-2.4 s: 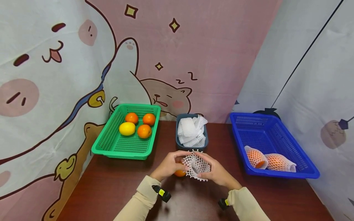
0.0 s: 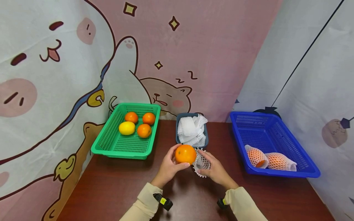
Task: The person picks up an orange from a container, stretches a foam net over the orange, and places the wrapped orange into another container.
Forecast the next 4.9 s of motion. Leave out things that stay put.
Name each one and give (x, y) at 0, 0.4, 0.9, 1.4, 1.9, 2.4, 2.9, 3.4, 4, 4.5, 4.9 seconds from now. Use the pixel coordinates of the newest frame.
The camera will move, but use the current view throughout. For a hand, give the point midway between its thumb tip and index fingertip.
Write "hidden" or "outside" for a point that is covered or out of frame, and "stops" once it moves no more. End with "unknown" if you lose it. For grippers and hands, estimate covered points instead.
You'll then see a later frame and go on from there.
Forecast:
orange: (185, 155) (195, 160) (194, 163) (191, 163) (191, 164) (189, 163) (189, 159) (189, 157) (189, 157) (186, 157) (185, 157)
white foam net: (201, 163) (205, 164) (203, 162) (200, 161) (198, 159) (196, 154) (195, 152) (194, 152) (195, 152) (193, 151) (192, 152)
left hand: (189, 154) (198, 160) (198, 162) (196, 162) (195, 162) (194, 163) (192, 157) stops
right hand: (201, 161) (200, 162) (200, 161) (200, 159) (202, 157) (197, 160) (201, 157) (203, 156) (205, 155) (201, 159) (198, 161)

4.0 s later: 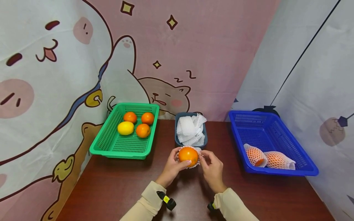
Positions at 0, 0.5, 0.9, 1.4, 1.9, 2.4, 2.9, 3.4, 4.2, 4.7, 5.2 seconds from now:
white foam net: (194, 152) (192, 151) (191, 152) (191, 153) (190, 151) (189, 151) (187, 150) (186, 152) (191, 156) (189, 156) (187, 154)
left hand: (190, 155) (190, 155) (190, 155) (195, 160) (192, 157) (191, 154) (188, 153) (189, 152) (191, 156) (191, 155) (189, 153)
right hand: (204, 155) (200, 158) (197, 161) (197, 154) (201, 154) (202, 155) (198, 159) (196, 163) (200, 155) (200, 156) (197, 159)

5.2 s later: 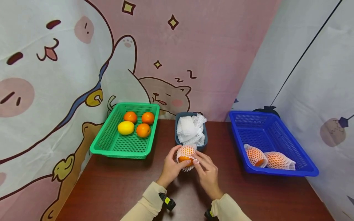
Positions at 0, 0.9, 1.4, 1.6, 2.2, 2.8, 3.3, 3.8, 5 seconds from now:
orange: (186, 157) (186, 157) (190, 161) (191, 160) (191, 158) (191, 158) (192, 158) (191, 160) (197, 154)
white foam net: (187, 154) (187, 157) (190, 161) (191, 160) (191, 158) (191, 158) (192, 158) (191, 160) (197, 154)
left hand: (190, 153) (186, 155) (190, 157) (190, 156) (189, 154) (188, 152) (191, 155) (190, 157) (178, 151)
right hand: (198, 159) (204, 155) (200, 157) (200, 157) (200, 157) (199, 156) (200, 156) (199, 159) (205, 153)

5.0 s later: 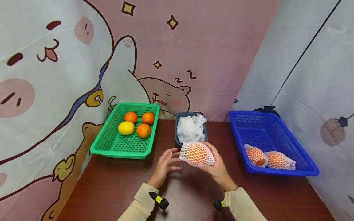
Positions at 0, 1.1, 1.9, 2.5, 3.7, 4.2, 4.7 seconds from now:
orange: (197, 154) (255, 134) (255, 135) (255, 136) (249, 138) (249, 141) (253, 141)
white foam net: (197, 154) (255, 134) (255, 134) (254, 136) (248, 137) (249, 140) (255, 140)
left hand: (179, 152) (148, 143) (146, 151) (147, 152) (147, 152) (146, 152) (145, 149)
right hand: (205, 153) (261, 132) (260, 133) (261, 135) (251, 139) (252, 140) (255, 135)

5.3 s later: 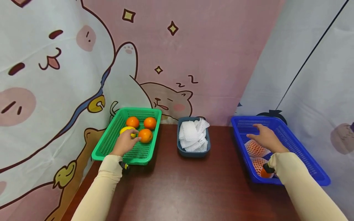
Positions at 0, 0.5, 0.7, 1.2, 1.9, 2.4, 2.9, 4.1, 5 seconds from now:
orange: (145, 136) (145, 136) (145, 136) (146, 134) (148, 134) (146, 129) (147, 124) (170, 157) (176, 166)
left hand: (143, 136) (146, 133) (146, 131) (151, 129) (153, 133) (151, 127) (152, 122) (178, 156) (182, 165)
right hand: (254, 131) (234, 137) (229, 140) (225, 145) (222, 151) (221, 151) (220, 150) (198, 138) (205, 137)

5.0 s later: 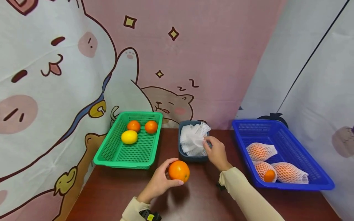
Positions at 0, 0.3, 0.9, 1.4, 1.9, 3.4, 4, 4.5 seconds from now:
orange: (179, 172) (180, 174) (185, 176) (190, 177) (183, 178) (178, 179) (179, 181) hidden
white foam net: (196, 142) (198, 145) (204, 163) (200, 165) stops
left hand: (185, 170) (186, 171) (190, 174) (194, 174) (190, 177) (181, 177) (182, 167) (205, 163)
right hand: (207, 141) (213, 144) (211, 158) (204, 163) (207, 162) (210, 162) (210, 160) (205, 161)

